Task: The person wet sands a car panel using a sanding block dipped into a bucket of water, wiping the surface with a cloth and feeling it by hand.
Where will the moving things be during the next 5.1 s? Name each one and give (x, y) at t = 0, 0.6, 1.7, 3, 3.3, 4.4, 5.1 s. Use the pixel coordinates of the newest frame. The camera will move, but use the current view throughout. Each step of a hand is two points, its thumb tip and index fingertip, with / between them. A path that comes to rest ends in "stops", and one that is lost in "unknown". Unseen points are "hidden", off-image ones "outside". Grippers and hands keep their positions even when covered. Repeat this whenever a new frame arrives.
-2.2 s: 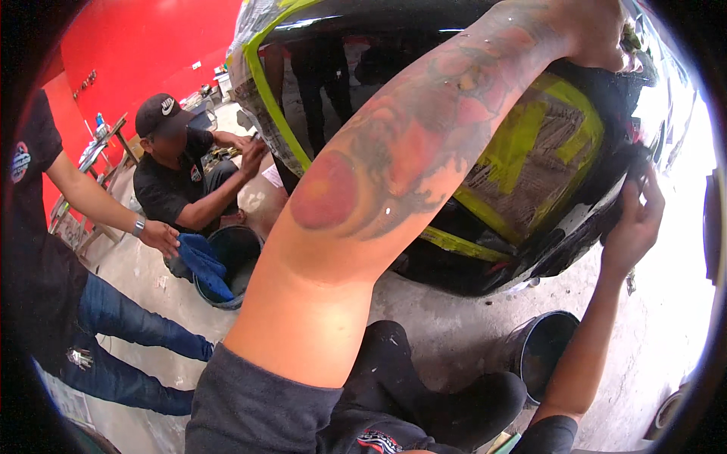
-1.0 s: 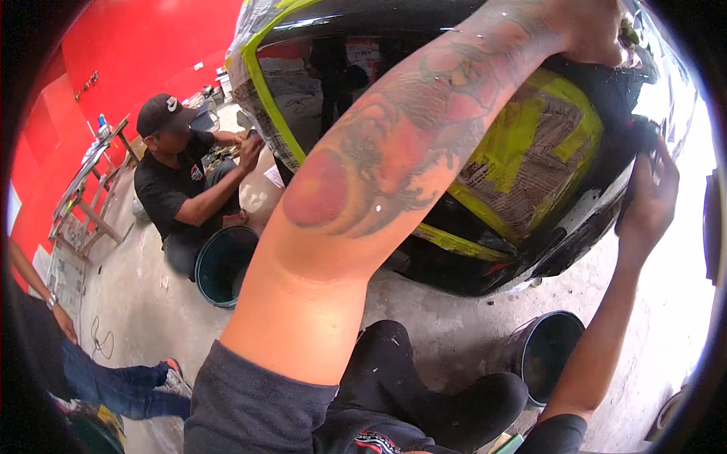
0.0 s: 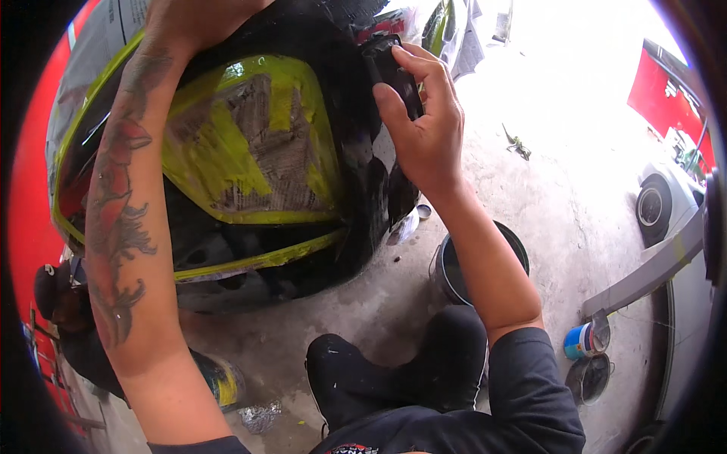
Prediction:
black sanding block: (392, 74) (396, 57) (408, 30) (399, 57) (388, 119) (382, 97) (378, 128)
right hand: (385, 77)/(400, 45) (377, 67)/(395, 29) (406, 35)/(417, 9) (377, 73)/(391, 37) (376, 122)/(382, 91) (368, 107)/(368, 77) (361, 136)/(363, 108)

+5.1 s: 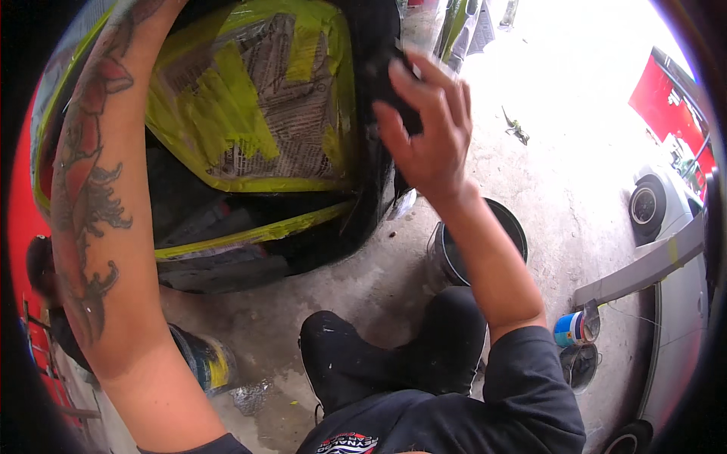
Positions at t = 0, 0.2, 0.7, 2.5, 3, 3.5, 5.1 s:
black sanding block: (398, 91) (398, 83) (387, 38) (430, 23) (424, 18) (402, 38) (384, 42)
right hand: (377, 99)/(385, 67) (375, 93)/(384, 59) (380, 48)/(393, 1) (399, 9)/outside outside (379, 46)/(400, 10) (373, 37)/outside

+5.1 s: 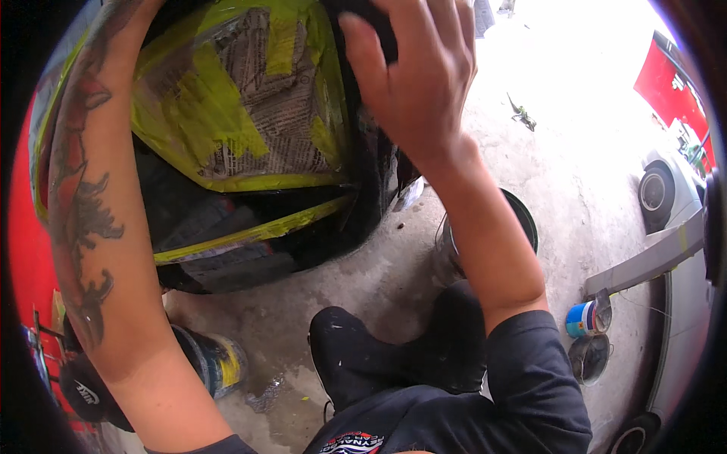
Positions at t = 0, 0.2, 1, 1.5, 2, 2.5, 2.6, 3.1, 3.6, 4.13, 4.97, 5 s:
black sanding block: (377, 25) (374, 47) (411, 25) (420, 4) outside outside (426, 30) outside outside (401, 11) outside outside
right hand: (366, 21)/outside (369, 47)/(375, 0) (402, 33)/outside outside outside outside (411, 40)/(434, 14) outside outside (384, 31)/outside outside outside

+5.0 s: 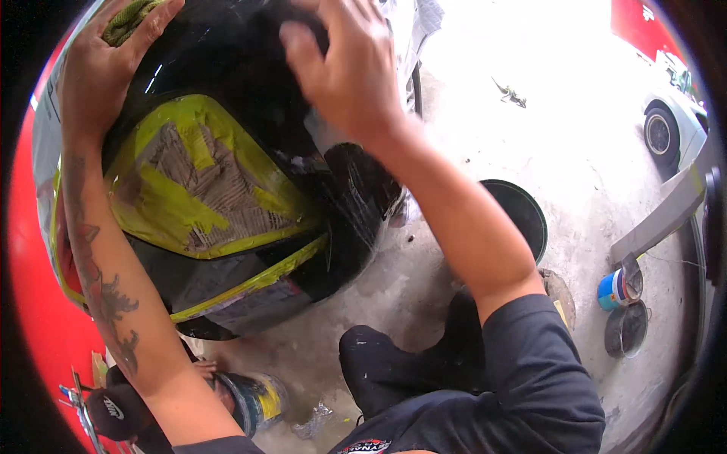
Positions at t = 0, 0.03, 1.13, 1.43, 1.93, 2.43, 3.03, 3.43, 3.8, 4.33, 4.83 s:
black sanding block: (307, 28) (325, 11) (432, 173) (420, 205) (403, 292) (410, 309) (403, 309) (398, 315) (403, 314) (405, 306) (410, 303)
yellow-green cloth: (129, 19) (132, 16) (240, 46) (406, 270) (398, 316) (407, 329) (407, 327) (401, 332) (406, 332) (407, 323) (412, 318)
green rectangular pad: (548, 314) (548, 314) (548, 314) (548, 314) (548, 314) (542, 322) (442, 42) (330, 52) (489, 256) (511, 317) outside
left hand: (165, 7)/outside (165, 7)/outside (268, 119)/(269, 72) (408, 261)/(395, 241) (390, 289)/(389, 280) (396, 306)/(393, 304) (398, 305)/(392, 303) (393, 311)/(387, 310) (398, 309)/(392, 309) (402, 304)/(397, 304) (404, 301)/(399, 301)
right hand: (286, 50)/(294, 17) (297, 32)/(305, 5) (425, 177)/(426, 160) (414, 213)/(413, 194) (454, 240)/(451, 218) (531, 326)/(556, 312) (445, 59)/(444, 37) (362, 69)/(339, 46) (495, 266)/(485, 248) (519, 318)/(511, 305) (424, 0)/outside

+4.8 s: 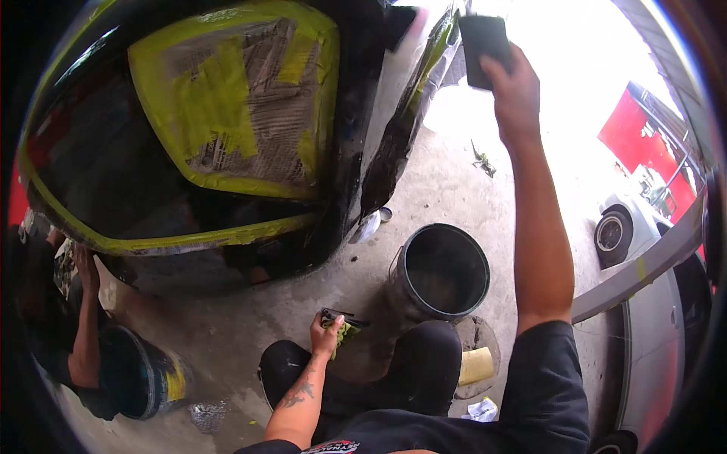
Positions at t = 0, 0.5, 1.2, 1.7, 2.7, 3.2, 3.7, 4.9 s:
green rectangular pad: (485, 50) (351, 159) (446, 251) (389, 13) (415, 388) outside (412, 323) (363, 170)
right hand: (481, 61)/(484, 46) (392, 163)/(370, 135) (465, 269)/(456, 240) (411, 35)/(383, 9) (449, 373)/(428, 357) (408, 5)/outside (446, 334)/(423, 310) (401, 177)/(372, 161)

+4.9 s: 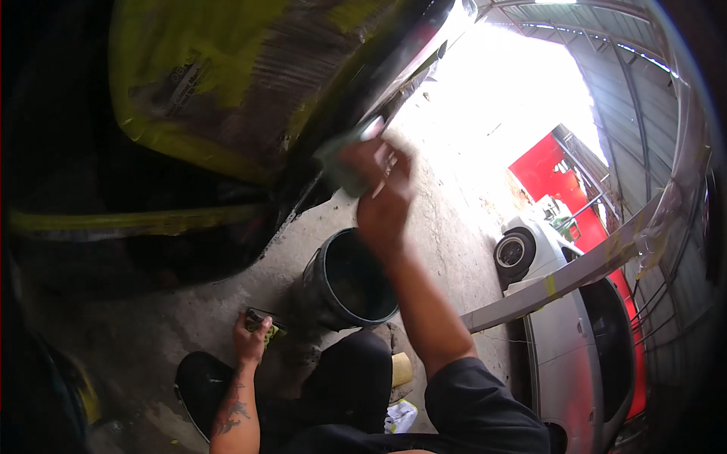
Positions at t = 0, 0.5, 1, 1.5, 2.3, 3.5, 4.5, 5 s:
yellow-green cloth: (270, 333) (267, 333) (254, 335) (260, 341) (255, 340) (276, 330) stops
green rectangular pad: (344, 162) (378, 346) (454, 135) (392, 85) (361, 301) (378, 332) (384, 180) (429, 96)
right hand: (365, 177)/(344, 154) (392, 354)/(377, 338) (452, 142)/(454, 128) (395, 103)/(400, 75) (372, 313)/(361, 293) (389, 341)/(375, 321) (399, 179)/(385, 162) (421, 105)/(429, 85)

